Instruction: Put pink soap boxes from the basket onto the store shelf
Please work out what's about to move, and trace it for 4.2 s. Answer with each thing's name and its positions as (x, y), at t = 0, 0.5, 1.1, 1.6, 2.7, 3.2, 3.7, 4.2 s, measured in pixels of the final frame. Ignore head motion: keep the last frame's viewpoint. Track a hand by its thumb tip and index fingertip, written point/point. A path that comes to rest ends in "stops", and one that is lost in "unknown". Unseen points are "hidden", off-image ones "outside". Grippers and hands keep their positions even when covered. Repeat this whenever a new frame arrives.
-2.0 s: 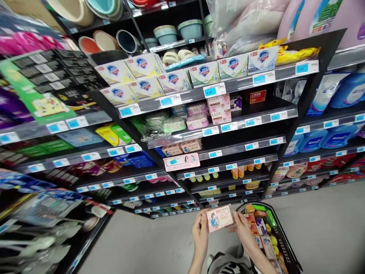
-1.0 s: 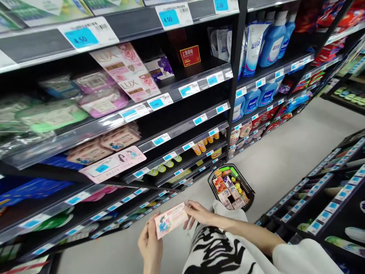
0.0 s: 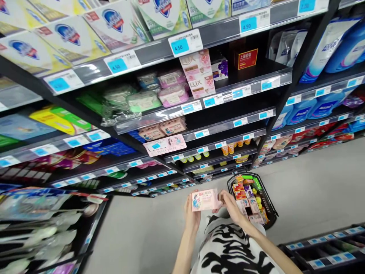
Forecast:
pink soap box: (204, 200) (215, 203) (215, 206) (216, 203) (209, 203) (201, 201) (211, 207) (202, 214)
left hand: (191, 194)/(196, 192) (211, 200)/(212, 198) (218, 207)/(216, 201) (213, 202)/(210, 193) (208, 205)/(204, 196) (208, 203)/(199, 195) (210, 219)/(210, 197) (195, 222)/(201, 207)
right hand: (222, 194)/(218, 200) (208, 215)/(210, 192) (217, 221)/(212, 193) (218, 216)/(214, 192) (212, 213)/(210, 194) (208, 215)/(204, 197) (206, 212)/(204, 205) (206, 221)/(200, 206)

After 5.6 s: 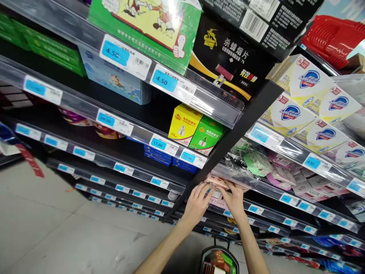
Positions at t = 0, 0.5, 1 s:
left hand: (206, 195)/(213, 188) (205, 206)/(216, 198) (221, 273)/(231, 253)
right hand: (218, 187)/(221, 179) (230, 196)/(233, 188) (245, 270)/(227, 245)

